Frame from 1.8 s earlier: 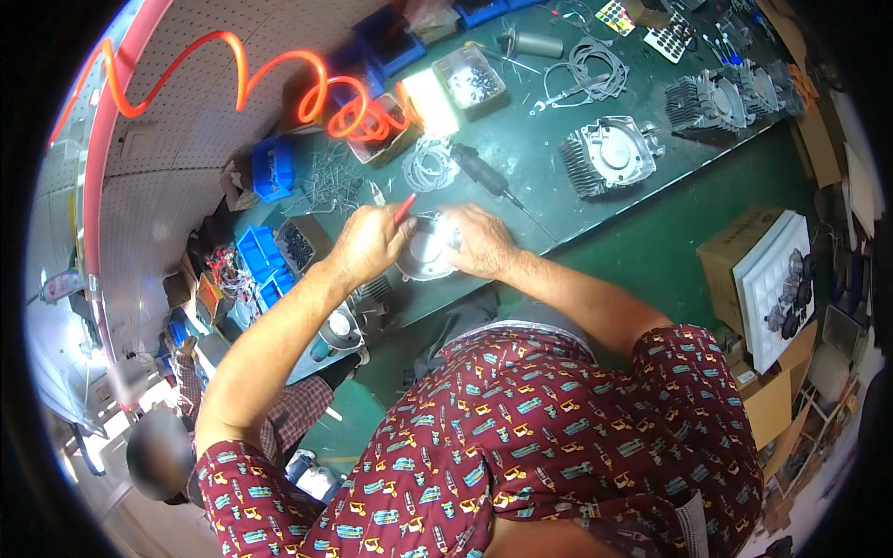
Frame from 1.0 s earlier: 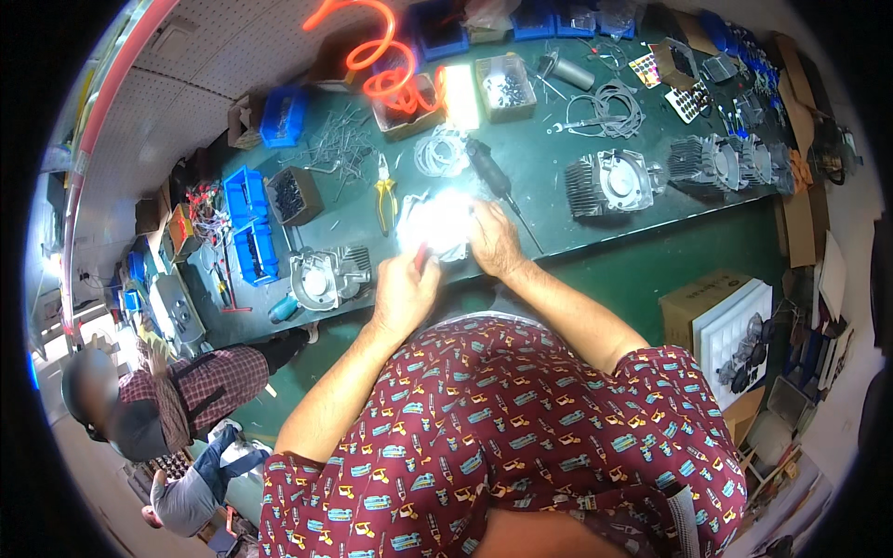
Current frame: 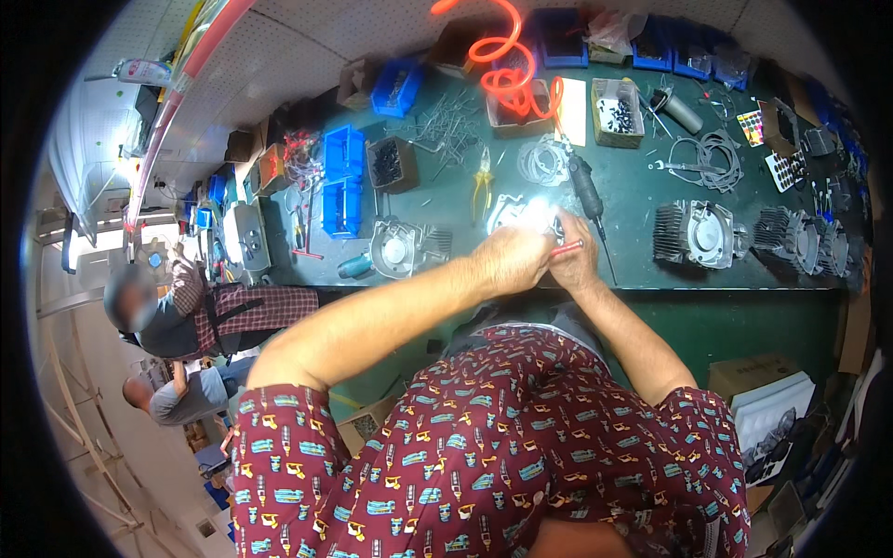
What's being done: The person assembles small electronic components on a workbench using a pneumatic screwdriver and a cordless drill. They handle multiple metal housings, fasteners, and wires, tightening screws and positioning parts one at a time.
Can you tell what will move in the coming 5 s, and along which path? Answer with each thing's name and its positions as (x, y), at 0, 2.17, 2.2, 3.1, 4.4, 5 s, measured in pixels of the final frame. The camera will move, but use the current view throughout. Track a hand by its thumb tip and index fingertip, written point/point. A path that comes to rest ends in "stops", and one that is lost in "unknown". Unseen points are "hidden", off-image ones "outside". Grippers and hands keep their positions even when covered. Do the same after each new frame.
red T-handle wrench: (564, 250) (534, 240) (534, 238) (514, 267) (519, 245) (528, 253)
left hand: (545, 261)/(537, 256) (526, 259)/(514, 248) (524, 252)/(516, 247) (514, 234)/(526, 244) (531, 246)/(524, 242) (532, 243)/(528, 234)

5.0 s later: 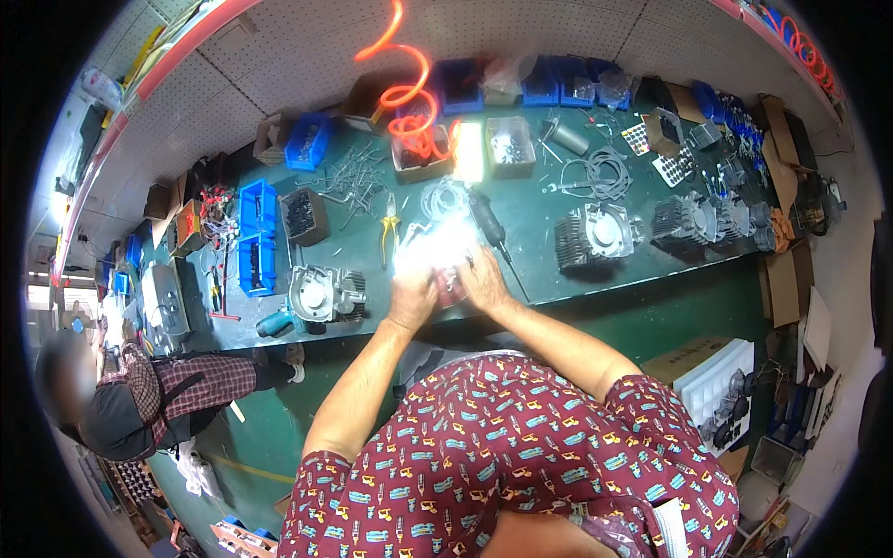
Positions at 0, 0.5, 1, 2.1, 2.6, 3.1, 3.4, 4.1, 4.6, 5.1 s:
red T-handle wrench: (441, 283) (414, 277) (377, 229) (518, 212) stops
black pneumatic screwdriver with orange hose: (487, 220) (487, 220) (487, 220) (487, 220) (487, 220) (487, 220) (475, 213) (532, 214) (517, 240) (416, 195)
left hand: (443, 272)/(439, 263) (444, 265)/(441, 259) (402, 237)/(409, 244) (497, 241)/(486, 233) (487, 307)/(482, 308) (496, 311)/(482, 307) (487, 239)/(454, 231) (537, 236)/(529, 205) (508, 238)/(497, 254) (423, 236)/(398, 213)
right hand: (455, 256)/(459, 236) (459, 257)/(462, 230) (439, 272)/(437, 245) (609, 270)/(609, 266) (623, 184)/(635, 179) (641, 180)/(644, 181) (632, 152)/(635, 150) (561, 218)/(555, 215) (556, 246)/(551, 241) (475, 199)/(475, 188)

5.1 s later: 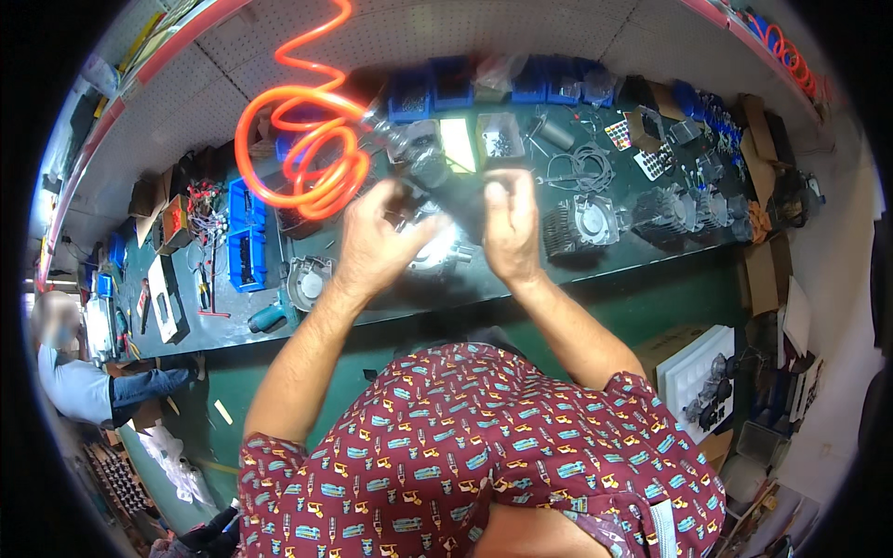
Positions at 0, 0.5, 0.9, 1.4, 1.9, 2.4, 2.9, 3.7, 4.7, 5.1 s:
finned metal housing: (435, 248) (435, 248) (435, 248) (435, 248) (435, 248) (435, 248) (435, 248) (428, 248) (404, 252) (398, 248)
black pneumatic screwdriver with orange hose: (444, 181) (300, 236) (294, 241) (287, 244) (275, 236) (265, 231) (337, 231) (368, 229) (436, 221) (410, 204)
left hand: (445, 221)/(418, 200) (307, 210)/(304, 202) (296, 213)/(295, 210) (288, 215)/(290, 214) (284, 213)/(280, 200) (282, 205)/(274, 192) (390, 218)/(368, 200) (414, 224)/(392, 206) (440, 249)/(417, 240) (425, 242)/(404, 237)
right hand: (492, 187)/(490, 178) (501, 227)/(494, 215) (481, 244)/(469, 232) (479, 242)/(465, 232) (465, 254)/(451, 248) (455, 254)/(434, 245) (440, 254)/(421, 246) (444, 257)/(422, 241) (421, 234)/(409, 219) (418, 233)/(407, 216)

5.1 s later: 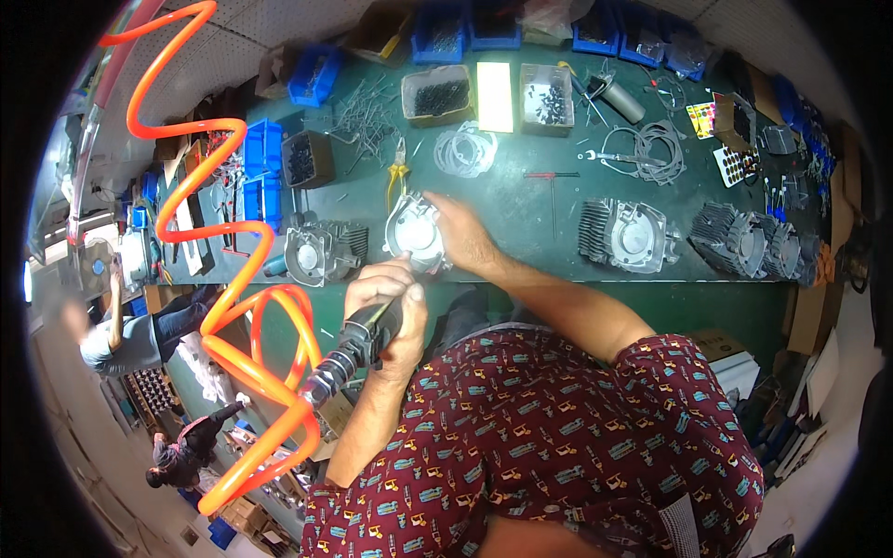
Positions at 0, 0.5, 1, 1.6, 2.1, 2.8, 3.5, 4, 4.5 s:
finned metal housing: (416, 233) (403, 230) (396, 234) (388, 237) (385, 241) (385, 243) hidden hidden hidden
black pneumatic screwdriver with orange hose: (368, 329) (362, 339) (355, 349) (349, 357) (350, 363) (351, 366) (380, 261) (438, 214) (488, 236)
left hand: (421, 287)/(395, 286) (414, 294)/(387, 294) (406, 301)/(382, 303) (399, 310)/(374, 310) (400, 316)/(372, 318) (402, 319)/(375, 322) (428, 278)/(415, 242) (463, 261)/(472, 215) (496, 276)/(503, 254)
right hand: (439, 217)/(427, 196) (434, 219)/(424, 196) (430, 219)/(421, 198) (425, 222)/(417, 198) (424, 224)/(415, 200) (423, 225)/(415, 202) (410, 211)/(403, 188) (476, 201)/(485, 182) (495, 201)/(505, 175)

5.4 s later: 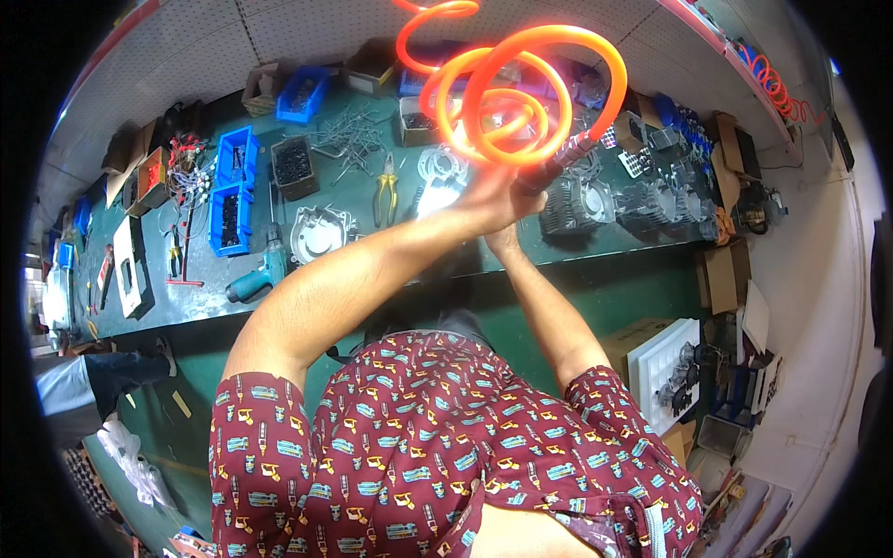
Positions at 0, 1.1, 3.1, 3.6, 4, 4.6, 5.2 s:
finned metal housing: hidden hidden (462, 227) (455, 226) (451, 226) (439, 204) (439, 204)
black pneumatic screwdriver with orange hose: (539, 174) (540, 173) (465, 184) (475, 195) (453, 163) (362, 141) (259, 206)
left hand: (539, 200)/(539, 151) (539, 202)/(540, 159) (502, 202)/(487, 163) (495, 206)/(493, 194) (490, 181)/(483, 162) (400, 130)/(384, 113) (263, 178)/(260, 172)
right hand: (487, 189)/(483, 178) (489, 190)/(483, 181) (494, 172)/(466, 170) (459, 202)/(445, 194) (466, 201)/(460, 187) (450, 215)/(447, 200) (445, 220)/(432, 214)

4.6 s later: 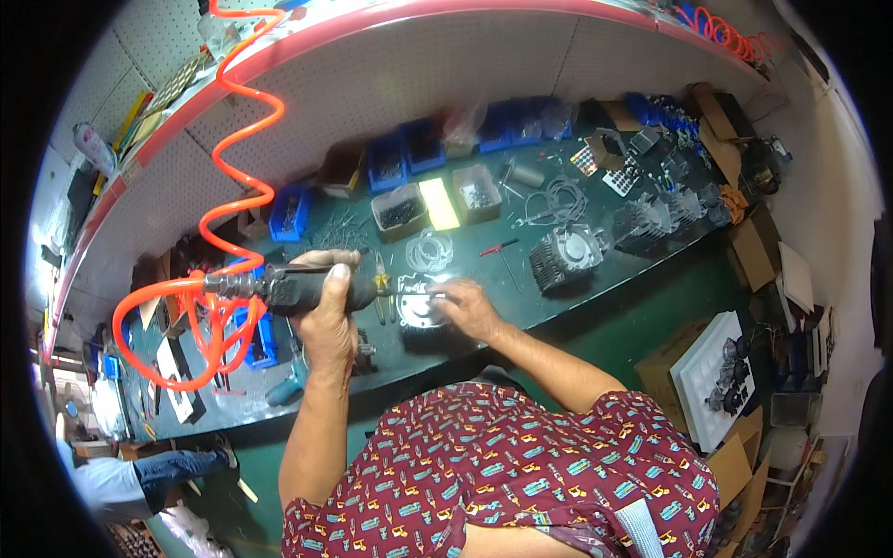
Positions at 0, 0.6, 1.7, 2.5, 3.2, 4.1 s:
black pneumatic screwdriver with orange hose: (315, 289) (261, 347) (231, 385) (179, 390) stops
left hand: (342, 270)/(327, 256) (257, 325)/(254, 319) (214, 373)/(217, 370) (168, 384)/(169, 378) stops
right hand: (437, 304)/(432, 290) (423, 320)/(413, 314) (329, 259)/(306, 305) (256, 267)/(257, 267) (254, 264)/(252, 264) (268, 270)/(268, 272)

